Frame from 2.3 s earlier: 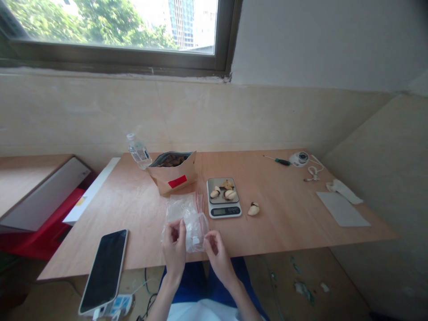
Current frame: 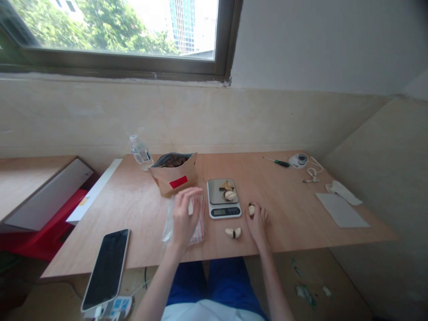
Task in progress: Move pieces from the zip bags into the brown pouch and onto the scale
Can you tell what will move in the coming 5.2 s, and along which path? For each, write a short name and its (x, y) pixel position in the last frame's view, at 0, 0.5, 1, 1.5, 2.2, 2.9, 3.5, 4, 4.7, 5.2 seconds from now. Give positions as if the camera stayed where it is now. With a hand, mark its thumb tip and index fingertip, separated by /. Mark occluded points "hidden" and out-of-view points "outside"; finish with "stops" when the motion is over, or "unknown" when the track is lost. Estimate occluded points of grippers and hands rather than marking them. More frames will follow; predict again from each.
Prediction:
clear zip bag: (190, 228) (190, 228) (190, 228) (190, 228) (190, 228) (190, 228) (188, 227) (195, 223) (198, 197) (202, 200)
rounded cream piece: (230, 195) (230, 195) (230, 195) (230, 195) (230, 195) (230, 195) (230, 195) (230, 195) (231, 194) (232, 184)
left hand: (197, 200)/(202, 192) (177, 173)/(180, 174) unknown
right hand: (248, 210)/(251, 204) (249, 210)/(251, 205) (250, 210)/(251, 204) (250, 210)/(251, 204) (250, 210)/(252, 204) (250, 211)/(252, 204) (245, 217)/(244, 211) (209, 227)/(208, 225) (231, 197)/(232, 188) (231, 188)/(234, 182)

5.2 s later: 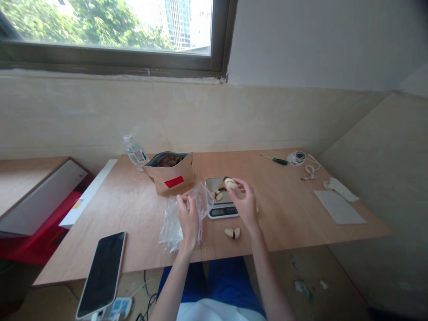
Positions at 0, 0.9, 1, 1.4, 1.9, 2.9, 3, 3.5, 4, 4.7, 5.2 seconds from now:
clear zip bag: (199, 202) (200, 203) (201, 203) (203, 205) (202, 205) (201, 207) (201, 207) (208, 212) (210, 211) (210, 216) (213, 217)
rounded cream piece: (230, 184) (201, 205) (202, 205) (203, 205) (204, 206) hidden hidden hidden hidden hidden hidden
small cream and brown pieces: (218, 195) (222, 191) (219, 188) (205, 194) (202, 195) hidden hidden hidden hidden hidden hidden
left hand: (190, 197)/(191, 202) (187, 199)/(190, 201) (189, 198)/(190, 201) (190, 198)/(193, 201) (188, 198)/(189, 202) (186, 200)/(188, 203) (185, 201)/(187, 203) (186, 197)/(190, 193) (191, 198)/(197, 203) (191, 203)/(194, 206) (189, 204)/(195, 206)
right hand: (229, 188)/(232, 181) (224, 191)/(221, 187) (224, 186)/(222, 183) (215, 183)/(210, 177) (222, 188)/(224, 183) (203, 217)/(205, 201) (206, 219)/(207, 208) (225, 212)/(223, 212) (237, 198)/(238, 192) (234, 199)/(229, 201) (243, 201)/(236, 199)

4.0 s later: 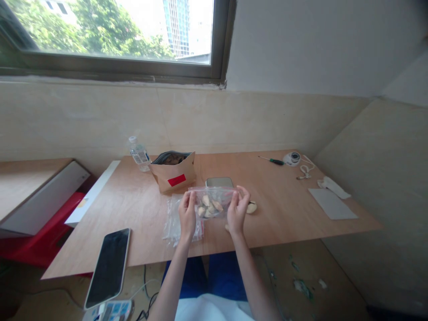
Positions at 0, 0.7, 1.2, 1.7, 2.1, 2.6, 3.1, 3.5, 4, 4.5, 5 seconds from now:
clear zip bag: (212, 203) (213, 208) (215, 208) (216, 209) (215, 208) (215, 208) (216, 209) (214, 211) (216, 212) (213, 213) (213, 214)
left hand: (195, 193)/(199, 198) (194, 198)/(197, 200) (193, 198)/(198, 201) (195, 200)/(196, 200) (194, 198)/(196, 199) (198, 201)/(199, 203) (197, 201)/(199, 207) (200, 203)/(201, 206) (201, 204)/(203, 204) (203, 205)/(203, 208) (207, 206)/(208, 206)
right hand: (236, 193)/(237, 187) (234, 194)/(230, 197) (242, 195)/(236, 194) (241, 196)/(237, 196) (237, 197)/(233, 195) (232, 198)/(229, 197) (234, 197)/(230, 197) (229, 198)/(225, 198) (231, 199)/(227, 199) (222, 202)/(221, 201) (223, 203)/(221, 204)

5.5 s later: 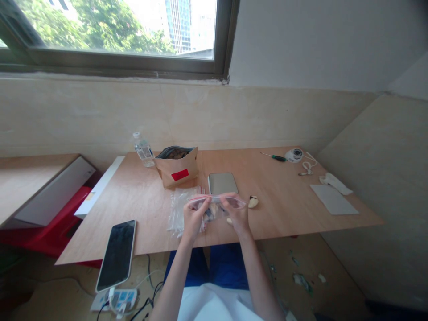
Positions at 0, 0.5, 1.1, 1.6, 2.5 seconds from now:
clear zip bag: (215, 207) (213, 207) (217, 208) (256, 181) (259, 186)
cream piece with dark band: (230, 220) (230, 220) (230, 220) (230, 220) (220, 182)
left hand: (209, 199)/(211, 199) (210, 200)/(212, 199) (203, 191)/(211, 200) (230, 216)/(232, 209) (222, 185)/(222, 181)
right hand: (221, 199)/(220, 199) (214, 198)/(213, 198) (229, 192)/(219, 198) (271, 169)/(265, 177) (248, 195)/(246, 188)

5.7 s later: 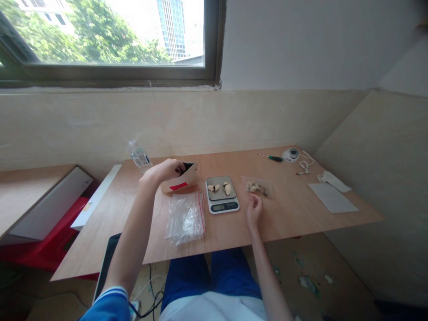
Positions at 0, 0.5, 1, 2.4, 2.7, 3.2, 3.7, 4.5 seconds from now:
dark brown piece: (181, 169) (201, 172) (218, 191) (218, 194) (216, 194) (216, 194) (216, 194) (224, 203)
brown and tan piece: hidden (193, 175) (229, 193) stops
left hand: (177, 174)/(186, 174) (198, 175)/(202, 170) (219, 195)/(218, 188) (217, 199)/(226, 196) (213, 192)/(217, 190) (160, 154)/(166, 152) (191, 209)/(195, 207) (200, 220)/(197, 219)
right hand: (253, 200)/(252, 196) (241, 198)/(238, 193) (227, 197)/(228, 191) (235, 195)/(231, 189) (236, 193)/(234, 187) (244, 199)/(242, 194) (246, 200)/(242, 197) (230, 199)/(231, 198)

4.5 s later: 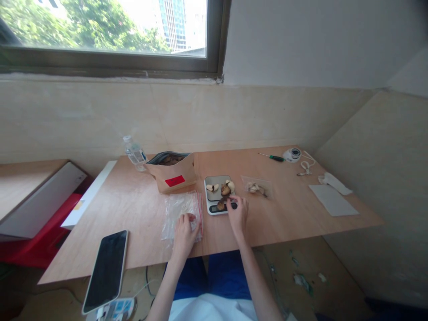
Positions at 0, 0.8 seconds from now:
right hand: (230, 200)/(230, 199) (241, 207)/(237, 203)

